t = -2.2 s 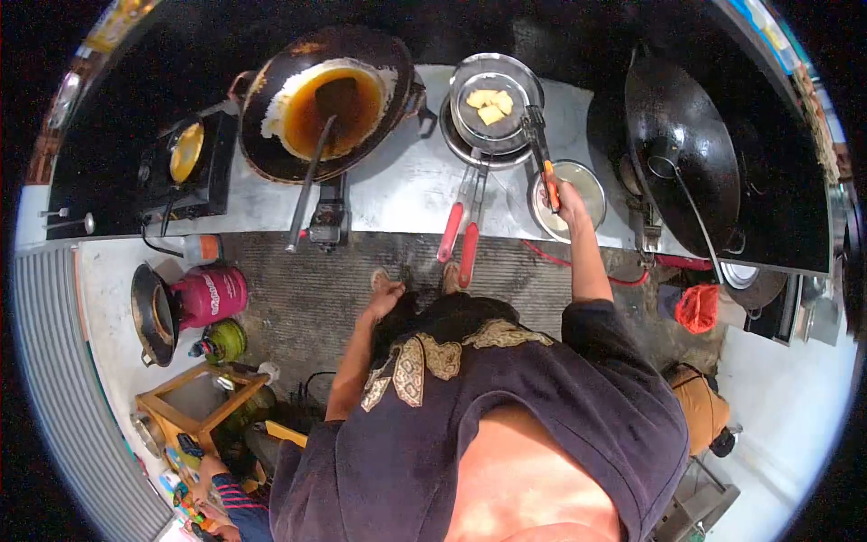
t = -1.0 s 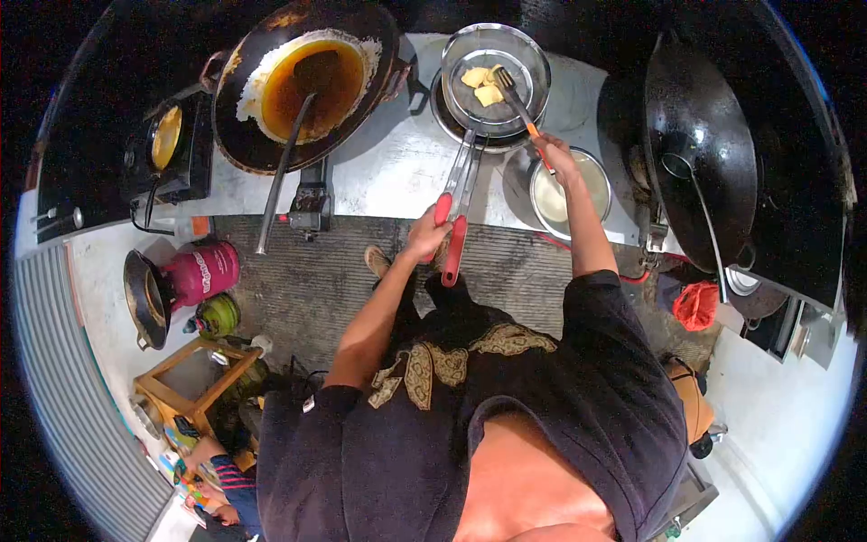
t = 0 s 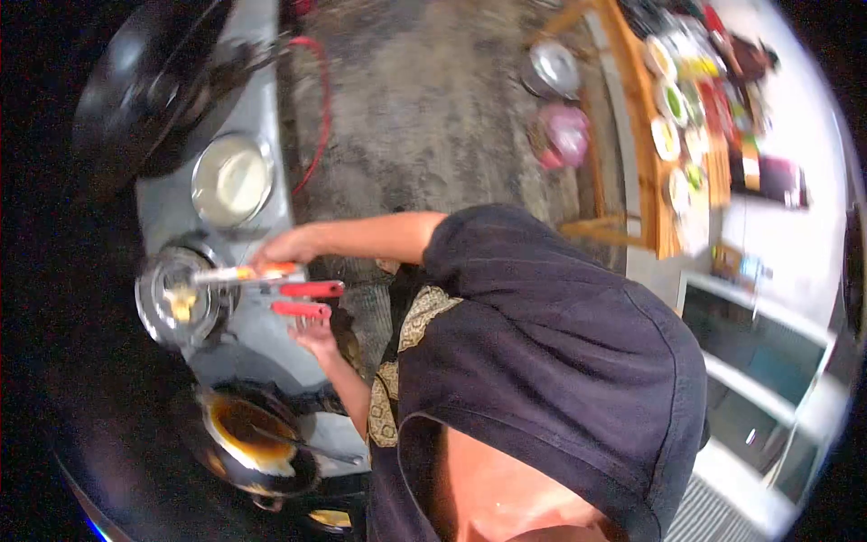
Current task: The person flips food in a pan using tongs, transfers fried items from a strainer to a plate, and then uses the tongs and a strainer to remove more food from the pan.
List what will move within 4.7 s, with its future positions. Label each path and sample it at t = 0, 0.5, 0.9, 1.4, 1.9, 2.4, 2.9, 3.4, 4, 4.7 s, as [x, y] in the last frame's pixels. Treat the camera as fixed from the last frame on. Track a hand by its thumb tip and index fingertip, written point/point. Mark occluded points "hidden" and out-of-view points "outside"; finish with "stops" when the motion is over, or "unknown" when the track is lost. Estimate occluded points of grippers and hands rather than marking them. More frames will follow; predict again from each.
metal tongs with orange handle: [237, 274] [528, 183] [639, 154] [691, 166] [690, 159] [645, 124] [347, 225] [188, 258] [180, 257] [186, 269]
white oval plate: [665, 138] [665, 138] [665, 138] [667, 139] [651, 138] [574, 154] [359, 299] [264, 350] [234, 346] [228, 340]
fried tofu piece: [187, 294] [187, 294] [187, 294] [187, 294] [187, 294] [187, 294] [187, 294] [187, 294] [187, 294] [181, 315]
left hand: [284, 327]/[296, 307] [401, 279]/[402, 279] [596, 163]/[585, 162] [657, 145]/[650, 142] [634, 139]/[630, 130] [557, 179]/[542, 164] [377, 332]/[358, 330] [306, 365]/[299, 369] [269, 357]/[268, 363] [262, 351]/[260, 356]
right hand: [257, 274]/[257, 281] [545, 217]/[525, 207] [648, 186]/[631, 174] [698, 192]/[685, 181] [699, 187]/[686, 176] [666, 162]/[649, 151] [401, 215]/[382, 216] [201, 245]/[209, 241] [186, 244]/[192, 242] [191, 248]/[196, 242]

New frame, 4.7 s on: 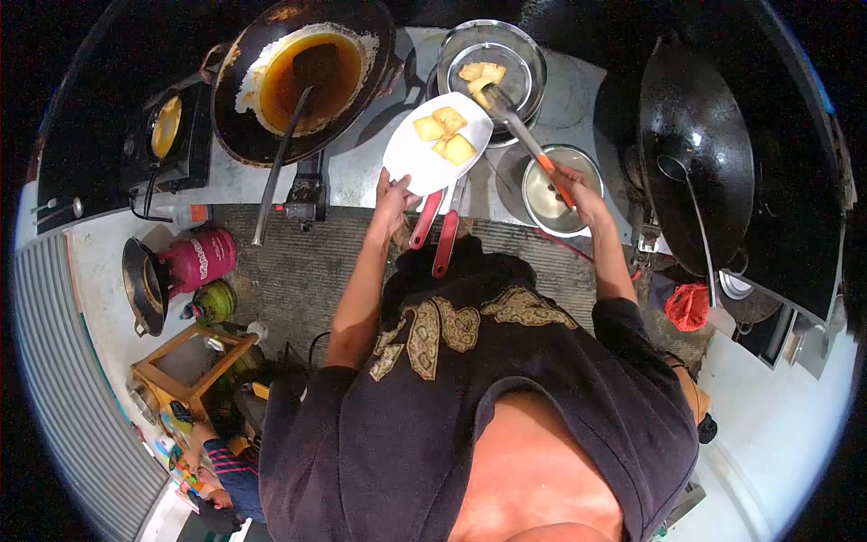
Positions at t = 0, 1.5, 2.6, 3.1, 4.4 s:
metal tongs with orange handle: [530, 142] [518, 121] [521, 120] [506, 123] [548, 120]
white oval plate: [438, 144] [418, 139] [411, 146] [412, 148] [438, 132]
fried tofu piece: [481, 89] [477, 83] [475, 86] [475, 83] [484, 115]
left hand: [410, 176]/[401, 162] [398, 180]/[389, 168] [390, 185]/[380, 173] [391, 187]/[382, 174] [420, 167]/[411, 154]
right hand: [550, 170]/[545, 164] [530, 136]/[528, 145] [536, 139]/[535, 143] [520, 140]/[516, 147] [593, 142]/[590, 122]

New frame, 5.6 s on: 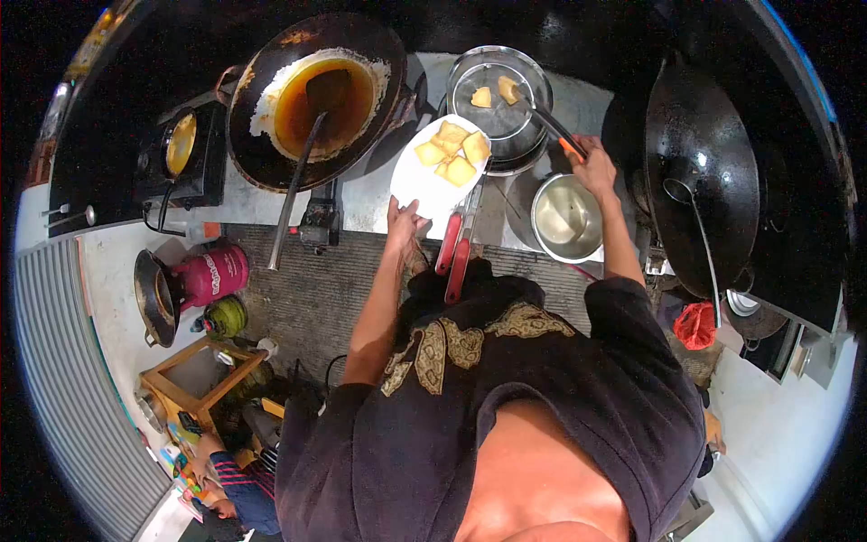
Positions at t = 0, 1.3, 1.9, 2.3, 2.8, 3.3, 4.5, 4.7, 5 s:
metal tongs with orange handle: [551, 123] [545, 137] [525, 124] [522, 117] [541, 164] [546, 145] [485, 140] [484, 150] [523, 184]
white oval plate: [440, 167] [444, 175] [435, 175] [438, 171] [453, 161] [448, 171] [359, 381] [362, 428] [372, 479]
fried tofu piece: [508, 89] [437, 158] [437, 158] [437, 158] [437, 158] [437, 158] hidden hidden hidden
fried tofu piece: [481, 98] [481, 98] [480, 93] [476, 84] [479, 147] [478, 153] hidden hidden hidden
left hand: [416, 201]/[408, 188] [419, 208]/[413, 197] [411, 209]/[402, 199] [415, 203]/[407, 191] [429, 191]/[422, 180] [424, 207]/[414, 195] [378, 408]/[362, 399] [384, 449]/[371, 441] [399, 491]/[390, 484]
right hand: [573, 154]/[579, 141] [566, 149]/[567, 159] [542, 138]/[539, 146] [550, 145]/[549, 138] [581, 192]/[579, 171] [581, 182]/[581, 160] [469, 127]/[489, 107] [420, 126]/[439, 98] [338, 185]/[343, 147]

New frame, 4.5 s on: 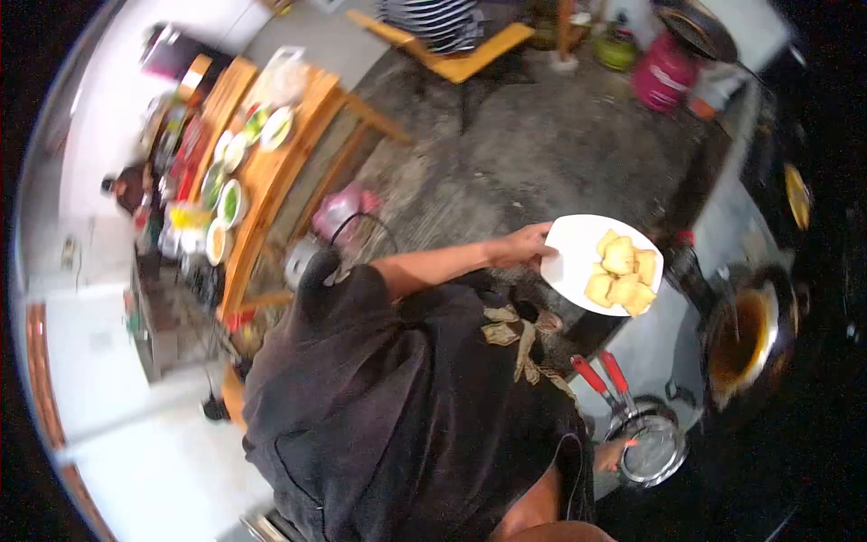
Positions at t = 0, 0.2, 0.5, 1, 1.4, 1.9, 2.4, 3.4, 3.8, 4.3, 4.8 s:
metal tongs with orange handle: [639, 438] [642, 446] [622, 477] [696, 430] [757, 358] [740, 332] [719, 303] [710, 169] [732, 159] [801, 182] [804, 179]
white oval plate: [601, 264] [539, 208] [440, 144] [298, 169] [270, 198] [269, 185] [266, 176] hidden hidden hidden hidden
left hand: [558, 254]/[570, 236] [494, 210]/[503, 190] [403, 166]/[411, 153] [292, 200]/[289, 196] [277, 220]/[271, 220] [277, 199]/[271, 201] [286, 186]/[283, 186] [696, 189]/[693, 192] [726, 169]/[722, 178] [713, 97]/[706, 109] [624, 86]/[619, 89]
right hand: [655, 436]/[654, 456] [687, 426]/[688, 447] [718, 380]/[726, 399] [695, 338]/[710, 357] [692, 314]/[708, 333] unknown

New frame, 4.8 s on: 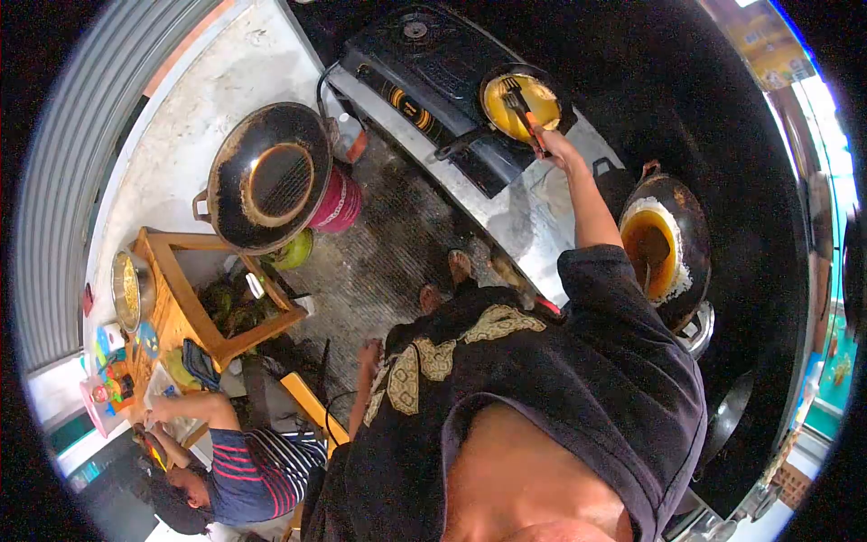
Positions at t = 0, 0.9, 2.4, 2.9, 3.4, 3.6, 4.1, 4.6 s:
metal tongs with orange handle: [523, 114] [551, 117] [678, 446] [688, 443] [695, 414] [674, 349] [591, 173] [581, 144]
mesh strainer with red handle: [698, 329] [698, 329] [692, 336] [716, 356] [729, 273] [642, 178] [493, 108] [494, 71]
left hand: [379, 337]/[380, 338] [388, 329]/[386, 330] [633, 390]/[625, 385] [656, 407]/[656, 401] [631, 404]/[624, 399] [557, 359]/[549, 352] [447, 286]/[438, 287] [445, 243]/[436, 245]
right hand: [532, 125]/[531, 137] [571, 146]/[582, 139] [664, 465]/[658, 459] [676, 464]/[671, 455] [679, 450]/[671, 436] [663, 389]/[662, 373] [602, 191]/[599, 205] [593, 151]/[591, 169]

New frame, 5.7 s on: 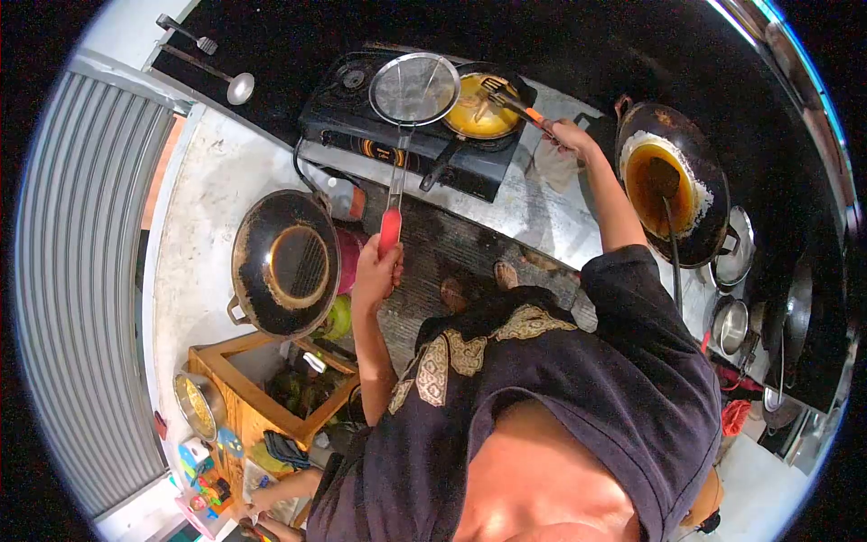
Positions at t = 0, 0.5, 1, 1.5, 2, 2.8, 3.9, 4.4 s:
metal tongs with orange handle: [519, 108] [508, 98] [517, 100] [538, 88] [534, 112] [546, 113] [530, 114] [515, 114]
mesh strainer with red handle: [415, 89] [408, 92] [418, 86] [422, 89] [439, 87] [441, 87] [417, 92] [412, 96]
left hand: [401, 246]/[397, 248] [405, 245]/[402, 248] [411, 240]/[407, 244] [414, 242]/[411, 245] [426, 239]/[422, 242] [424, 235]/[420, 237] [394, 233]/[388, 237] [388, 235]/[383, 237]
right hand: [540, 122]/[544, 136] [533, 109]/[546, 117] [545, 116]/[556, 121] [565, 101]/[575, 107] [562, 123]/[569, 134] [572, 145]/[578, 123] [541, 129]/[556, 146] [527, 128]/[546, 148]

